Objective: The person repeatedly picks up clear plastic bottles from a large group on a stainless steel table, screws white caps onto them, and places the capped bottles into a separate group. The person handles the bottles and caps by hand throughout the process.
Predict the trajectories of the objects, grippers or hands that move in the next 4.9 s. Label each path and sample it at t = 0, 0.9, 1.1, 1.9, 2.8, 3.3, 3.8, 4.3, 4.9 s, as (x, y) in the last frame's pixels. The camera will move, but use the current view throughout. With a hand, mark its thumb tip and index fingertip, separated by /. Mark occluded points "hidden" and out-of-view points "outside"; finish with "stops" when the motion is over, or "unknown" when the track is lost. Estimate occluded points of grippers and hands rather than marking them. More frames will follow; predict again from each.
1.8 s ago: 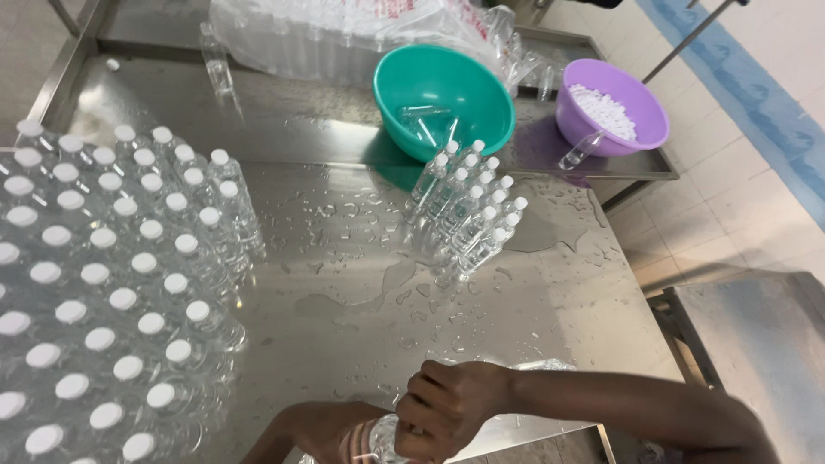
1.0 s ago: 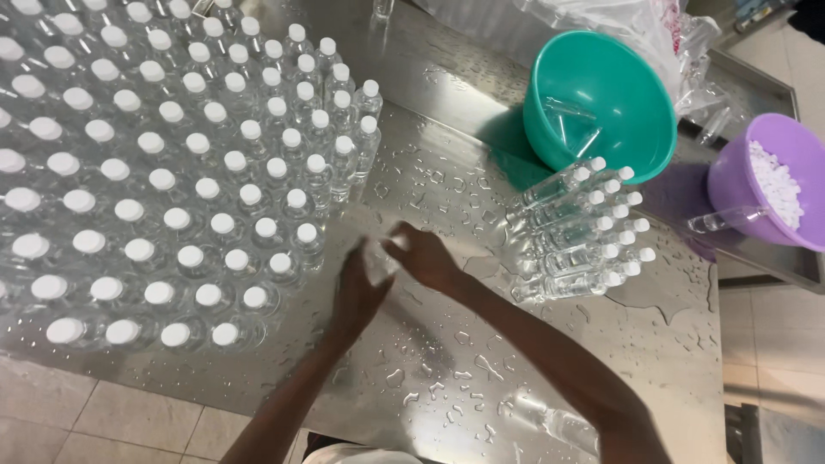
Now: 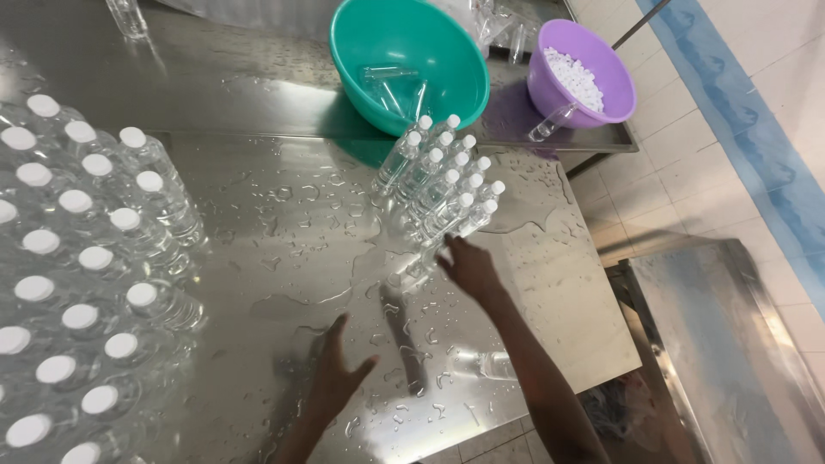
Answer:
clear bottle with white cap: (423, 262) (321, 418) (330, 420) outside (304, 367) (182, 273) (173, 276) stops
clear bottle with white cap: hidden hidden hidden hidden hidden hidden (430, 206) (358, 309) (300, 371)
left hand: (377, 357)/(345, 314) (340, 434)/(344, 377) (348, 440)/(343, 382) outside (299, 369)/(317, 334) (311, 370)/(267, 337) (311, 407)/(286, 369) (370, 372)/(319, 311) (320, 372)/(293, 354)
right hand: (440, 255)/(446, 244) (370, 375)/(410, 407) (376, 408)/(374, 369) outside (339, 327)/(348, 346) (166, 252)/(183, 228) (441, 182)/(455, 175) (377, 289)/(378, 276) (388, 331)/(380, 324)

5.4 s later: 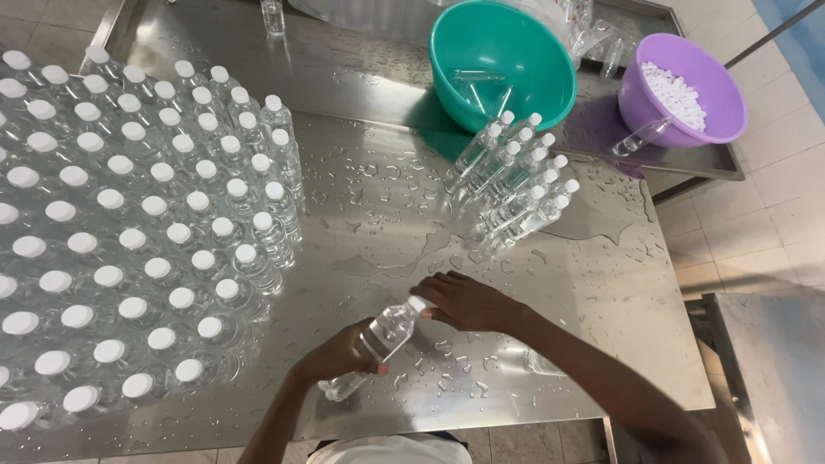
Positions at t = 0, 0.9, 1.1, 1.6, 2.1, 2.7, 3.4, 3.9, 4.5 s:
clear bottle with white cap: (375, 345) (373, 361) (364, 385) (371, 360) (348, 252) (298, 192) stops
clear bottle with white cap: hidden hidden hidden hidden hidden hidden (431, 285) (395, 341) (371, 335)
left hand: (388, 369)/(394, 321) (377, 393)/(383, 341) (355, 414)/(386, 377) (372, 376)/(371, 335) (358, 294)/(327, 255) (351, 352)/(332, 318) (429, 331)/(402, 269) (408, 372)/(402, 323) (389, 372)/(378, 314)
right hand: (424, 316)/(413, 293) (415, 322)/(429, 337) (412, 366)/(408, 336) (407, 334)/(409, 346) (331, 222)/(343, 214) (412, 173)/(420, 164) (456, 272)/(457, 262) (430, 320)/(453, 320) (437, 334)/(436, 296)

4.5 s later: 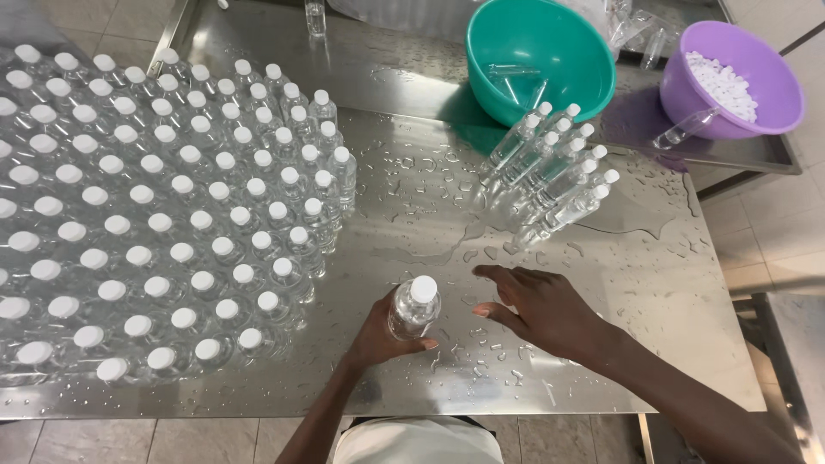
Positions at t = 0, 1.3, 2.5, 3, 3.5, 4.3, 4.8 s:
clear bottle with white cap: (412, 313) (396, 389) (340, 94) (313, 96) stops
clear bottle with white cap: hidden hidden hidden (504, 126) (507, 135) (418, 318) (417, 343)
left hand: (431, 347)/(421, 292) (385, 406)/(433, 401) unknown
right hand: (482, 307)/(479, 272) (434, 386)/(447, 344) (333, 69)/(343, 64) (328, 65)/(338, 62) (517, 131)/(525, 122) (444, 295)/(473, 298) (444, 320)/(465, 342)

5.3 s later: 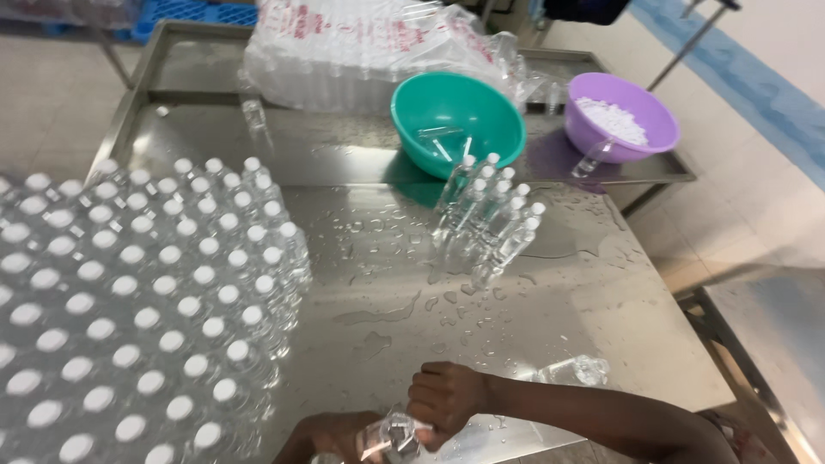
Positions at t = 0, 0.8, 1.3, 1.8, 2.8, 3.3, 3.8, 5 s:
clear bottle with white cap: (380, 441) (330, 316) (299, 294) stops
clear bottle with white cap: hidden (510, 252) (510, 252) (491, 261) (384, 393) (383, 406) (382, 421) (357, 393)
left hand: outside/(397, 413) (353, 348)/(312, 322) (371, 412)/(345, 378) (467, 352)/(445, 320) unknown
right hand: (414, 431)/(420, 407) (312, 290)/(330, 287) (428, 238)/(434, 227) (507, 240)/(511, 228) (405, 380)/(412, 393) (398, 400)/(408, 386) (398, 417)/(415, 410) (382, 346)/(385, 354)

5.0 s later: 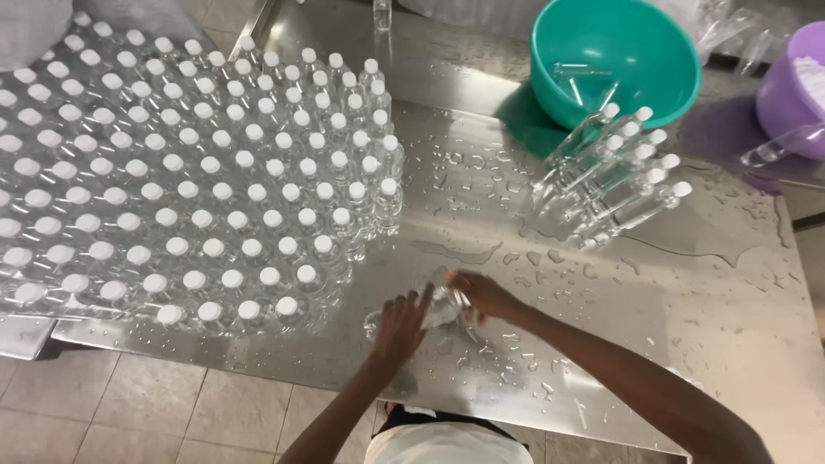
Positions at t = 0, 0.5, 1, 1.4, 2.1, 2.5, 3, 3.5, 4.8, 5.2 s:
clear bottle with white cap: (415, 313) (372, 232) stops
clear bottle with white cap: (637, 213) (637, 213) (642, 209) (572, 250) (410, 359) (413, 361) (422, 384) (408, 376) (401, 323) (407, 352)
left hand: (421, 326)/(430, 288) (396, 271)/(390, 267) (454, 329)/(454, 321) (528, 321)/(502, 283) (423, 384)/(437, 337) (434, 370)/(440, 338) (433, 416)/(452, 366) (434, 397)/(438, 343) (404, 340)/(423, 309) (425, 368)/(428, 326)
right hand: (452, 279)/(451, 288) (366, 209)/(372, 187) (658, 198)/(671, 182) (590, 244)/(600, 233) (468, 375)/(468, 354) (468, 342)/(484, 374) (462, 407)/(467, 364) (453, 336)/(471, 364) (446, 312)/(459, 331) (440, 344)/(454, 326)

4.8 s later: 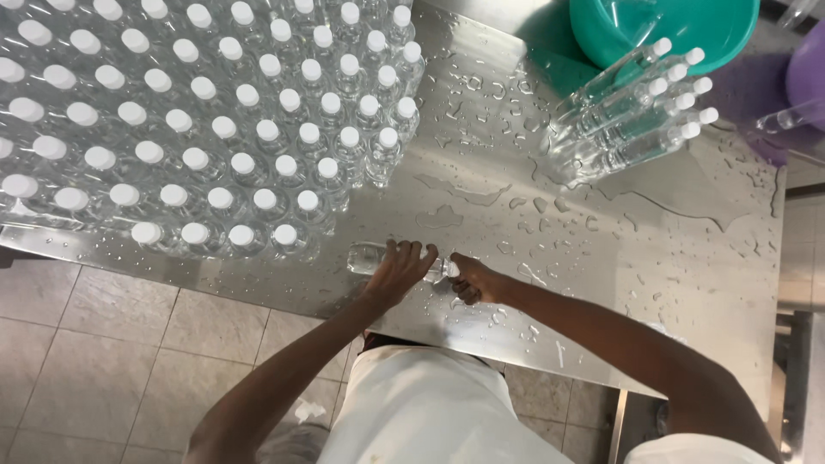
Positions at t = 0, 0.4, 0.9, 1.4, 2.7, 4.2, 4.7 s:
clear bottle with white cap: (400, 262) (409, 293) (399, 261) (369, 189) stops
clear bottle with white cap: (632, 153) (632, 153) (632, 153) (632, 153) (454, 271) (429, 305) (422, 313)
left hand: (401, 279)/(426, 250) (431, 311)/(432, 269) (427, 275)/(422, 237) (374, 219)/(375, 211) (464, 294)/(470, 239) (444, 333)/(453, 292) (442, 334)/(454, 287)
right hand: (448, 255)/(460, 276) (448, 289)/(461, 272) (439, 225)/(446, 246) (379, 188)/(384, 165) (512, 275)/(505, 251) (482, 285)/(485, 300) (482, 277)/(493, 299)

